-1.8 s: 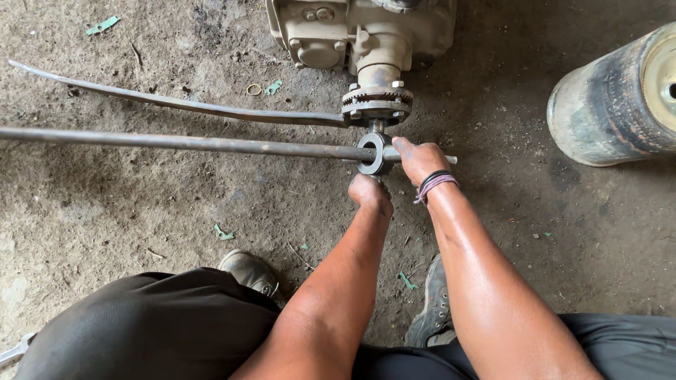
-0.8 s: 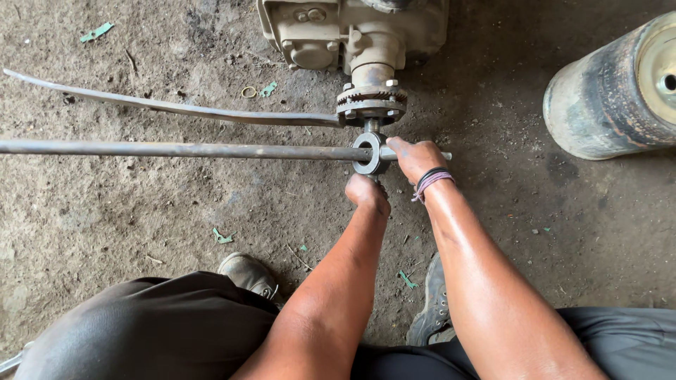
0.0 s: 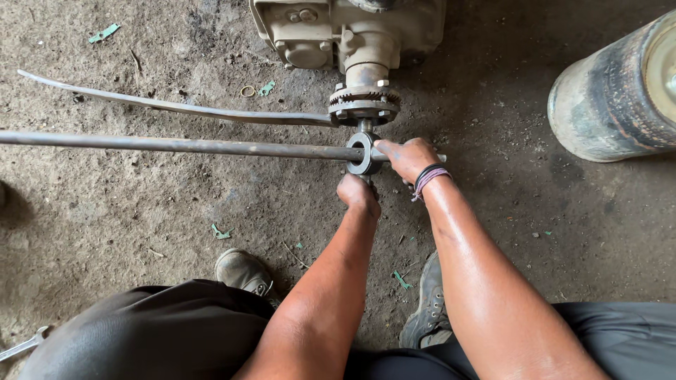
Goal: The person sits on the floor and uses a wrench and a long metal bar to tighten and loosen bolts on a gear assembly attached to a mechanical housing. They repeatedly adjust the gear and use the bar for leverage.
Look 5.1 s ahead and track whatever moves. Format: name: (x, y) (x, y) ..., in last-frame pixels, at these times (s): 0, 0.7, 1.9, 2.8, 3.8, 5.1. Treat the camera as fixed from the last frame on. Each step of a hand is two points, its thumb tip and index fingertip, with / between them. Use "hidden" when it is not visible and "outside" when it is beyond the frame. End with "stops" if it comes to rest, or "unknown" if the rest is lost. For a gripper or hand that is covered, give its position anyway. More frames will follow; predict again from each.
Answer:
cross-shaped socket wrench: (363, 154) (366, 154) (357, 154) (361, 191) (366, 214) (366, 214)
long curved flat metal bar: (174, 107) (174, 107) (174, 107) (174, 107) (174, 107) (161, 99)
toothed gear flange: (364, 103) (364, 103) (364, 103) (364, 103) (350, 104) (358, 114)
left hand: (354, 174)/(360, 174) (348, 179)/(356, 179) (342, 133)/(334, 140) (363, 142)/(345, 152) (327, 80)/(324, 86) (284, 137)/(271, 130)
right hand: (378, 142)/(398, 169) (375, 150)/(396, 171) (361, 171)/(358, 168) (355, 202)/(358, 202) (324, 109)/(316, 125) (421, 70)/(429, 85)

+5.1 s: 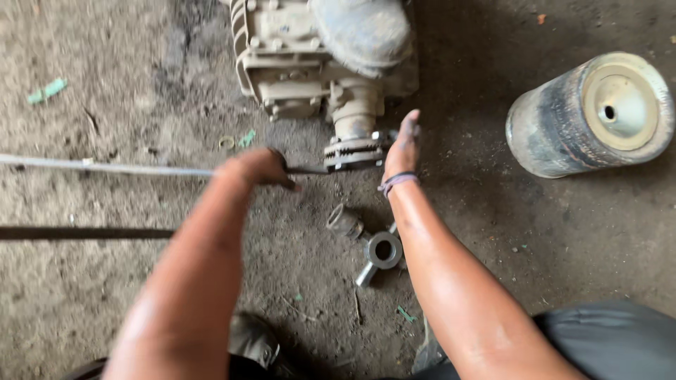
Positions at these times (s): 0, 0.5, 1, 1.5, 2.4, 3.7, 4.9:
long curved flat metal bar: (158, 170) (167, 174) (172, 170) (183, 183) stops
left hand: (298, 190)/(281, 184) (303, 183)/(285, 186) (297, 176)/(284, 170) (373, 166)/(353, 130) (377, 164)/(352, 139) stops
right hand: (416, 116)/(415, 123) (419, 121)/(410, 129) (416, 111)/(402, 116) (383, 111)/(379, 125) (361, 145)/(373, 142) (368, 140)/(364, 144) (372, 137)/(363, 139)

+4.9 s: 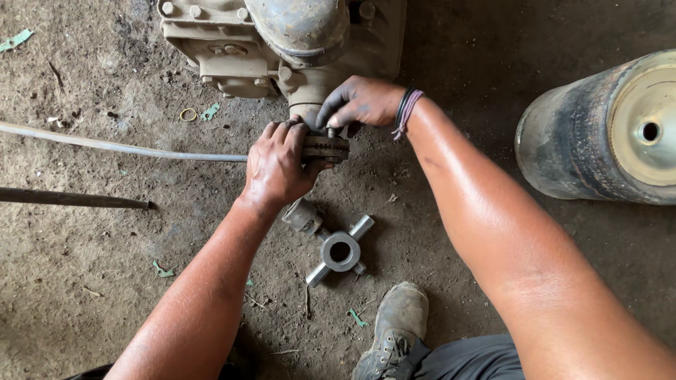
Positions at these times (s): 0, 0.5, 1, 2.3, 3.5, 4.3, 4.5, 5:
toothed gear flange: (320, 148) (320, 147) (321, 147) (318, 144) (315, 136) stops
steel bolt: (332, 133) (331, 134) (333, 131) (328, 130) (327, 128) (324, 126) (323, 124) (323, 153)
left hand: (326, 163)/(300, 127) (323, 162)/(302, 126) (324, 162)/(301, 127) (321, 160)/(301, 128) (306, 160)/(297, 126) (306, 157)/(291, 137) stops
right hand: (323, 128)/(317, 127) (320, 123)/(342, 121) (324, 124)/(321, 123) (317, 117)/(313, 119) (329, 154)/(335, 167) (328, 149)/(334, 160) (324, 146)/(328, 158) (324, 151)/(327, 154)

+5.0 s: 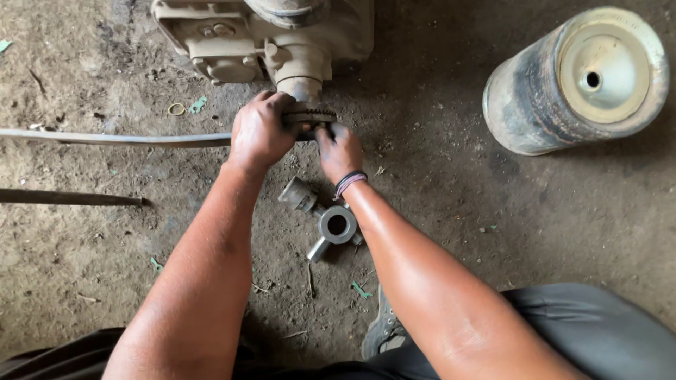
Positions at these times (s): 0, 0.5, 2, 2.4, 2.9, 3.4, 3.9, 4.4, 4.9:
long curved flat metal bar: (121, 139) (121, 139) (121, 139) (104, 131) (106, 127) (113, 134) (114, 144) stops
toothed gear flange: (305, 114) (306, 118) (303, 119) (305, 122) (305, 122) (305, 126) (310, 127) (330, 114) (348, 105)
steel bolt: (320, 127) (332, 177) (329, 150) (329, 150) (330, 147) hidden hidden hidden hidden
left hand: (306, 124)/(291, 105) (306, 119)/(293, 104) (305, 132)/(276, 77) (149, 129)/(171, 142) (174, 123)/(177, 126) (174, 129)/(178, 129) (261, 138)/(297, 144) (294, 120)/(332, 119) (314, 108)/(335, 118)
right hand: (319, 127)/(321, 132) (324, 185)/(329, 192) (321, 150)/(321, 148) (321, 151)/(325, 147) (331, 156)/(333, 152) (336, 151)/(334, 148) (335, 144)/(332, 139) (360, 126)/(355, 122) (339, 132)/(330, 129)

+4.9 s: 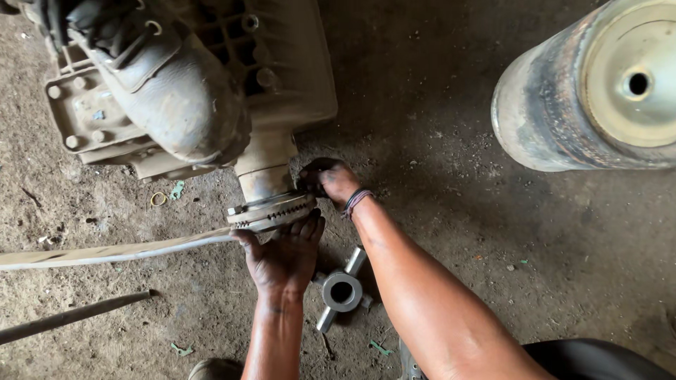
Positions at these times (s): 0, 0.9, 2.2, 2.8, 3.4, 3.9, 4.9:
left hand: (229, 236)/(282, 196) (234, 228)/(281, 194) (233, 229)/(279, 195) (232, 226)/(275, 194) stops
right hand: (311, 177)/(302, 174) (308, 175)/(298, 178) (309, 173)/(300, 175) (327, 155)/(317, 174) (306, 173)/(303, 178) (321, 173)/(304, 174) (308, 172)/(297, 178)

